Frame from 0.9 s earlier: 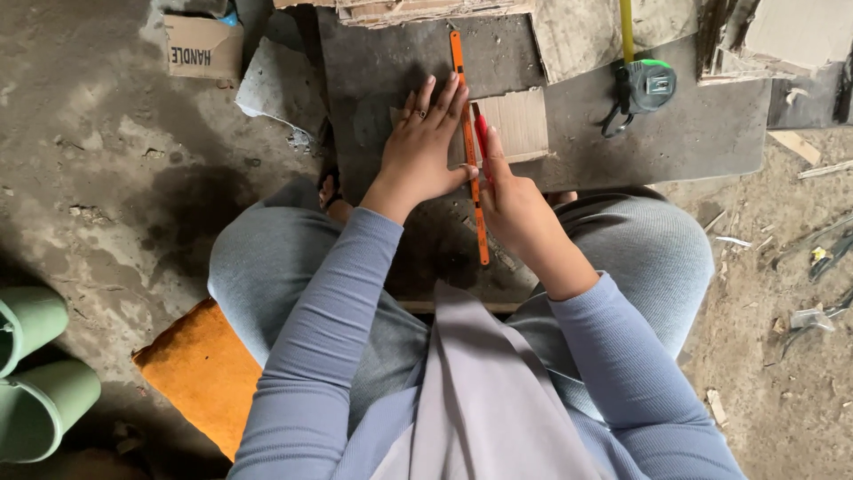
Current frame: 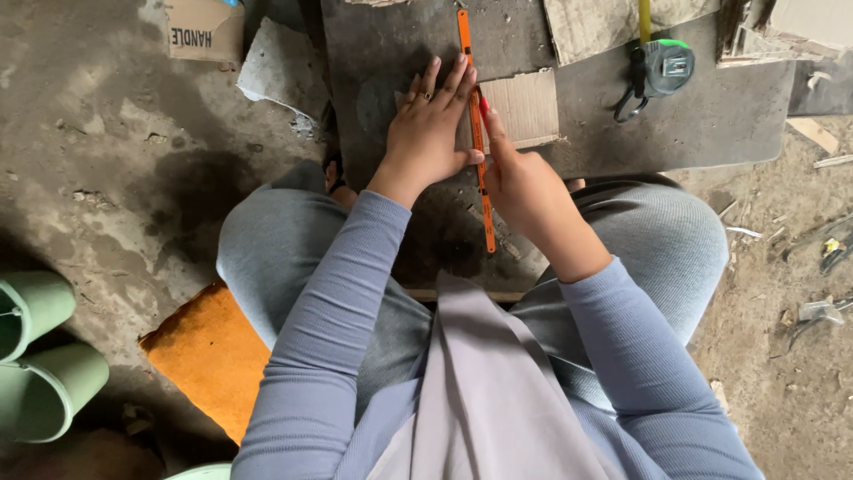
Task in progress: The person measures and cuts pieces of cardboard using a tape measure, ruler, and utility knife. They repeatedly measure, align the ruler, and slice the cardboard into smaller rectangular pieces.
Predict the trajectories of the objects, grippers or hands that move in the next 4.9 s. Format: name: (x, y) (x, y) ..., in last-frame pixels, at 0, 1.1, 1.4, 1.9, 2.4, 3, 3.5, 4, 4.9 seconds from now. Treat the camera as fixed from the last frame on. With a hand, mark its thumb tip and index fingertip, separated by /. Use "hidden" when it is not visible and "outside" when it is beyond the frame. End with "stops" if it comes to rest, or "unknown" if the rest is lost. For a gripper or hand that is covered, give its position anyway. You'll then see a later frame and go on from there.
red utility knife: (485, 115) (493, 175) (526, 191) (486, 119) (484, 121) (487, 169) (513, 144) (480, 118) (487, 142)
left hand: (484, 159)/(473, 69) (484, 159)/(472, 67) (483, 159)/(472, 65) (473, 129)/(470, 66) (470, 131)/(470, 67) (473, 130)/(471, 68) (473, 133)/(469, 68) (472, 137)/(469, 72) (474, 130)/(471, 67)
right hand: (496, 168)/(490, 105) (503, 234)/(498, 171) (539, 229)/(517, 163) (493, 171)/(493, 107) (494, 173)/(489, 109) (494, 230)/(492, 170) (526, 206)/(508, 117) (488, 169)/(487, 111) (493, 195)/(494, 140)

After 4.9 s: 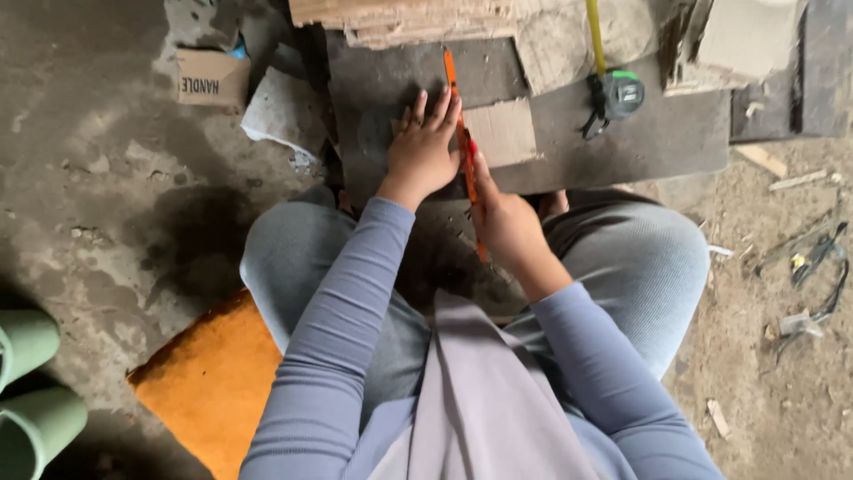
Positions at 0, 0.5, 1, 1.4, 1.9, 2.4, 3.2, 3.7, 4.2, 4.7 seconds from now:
orange hacksaw blade used as ruler: (465, 155) (465, 149) (467, 149) (467, 152) (475, 162) (467, 134) (429, 171) (363, 154) stops
red utility knife: (475, 156) (478, 177) (483, 195) (483, 198) (530, 101) (518, 104) (517, 160) (498, 233) (407, 117) (437, 98)
small rectangular cardboard piece: (501, 133) (501, 133) (501, 133) (501, 133) (501, 133) (504, 133) (510, 149) (486, 221) (416, 154) (441, 142)
left hand: (462, 148)/(458, 95) (464, 150)/(458, 95) (463, 149)/(458, 95) (464, 150)/(458, 94) (465, 156)/(468, 113) (479, 213)/(500, 194) (455, 232)/(465, 224) (415, 223)/(423, 215) (370, 192)/(388, 188) (431, 205)/(434, 211)
right hand: (481, 205)/(480, 154) (485, 228)/(485, 176) (487, 246)/(490, 195) (486, 247)/(490, 198) (537, 129)/(533, 106) (523, 147)/(526, 105) (531, 165)/(533, 161) (513, 233)/(505, 225) (421, 145)/(409, 106) (450, 142)/(452, 115)

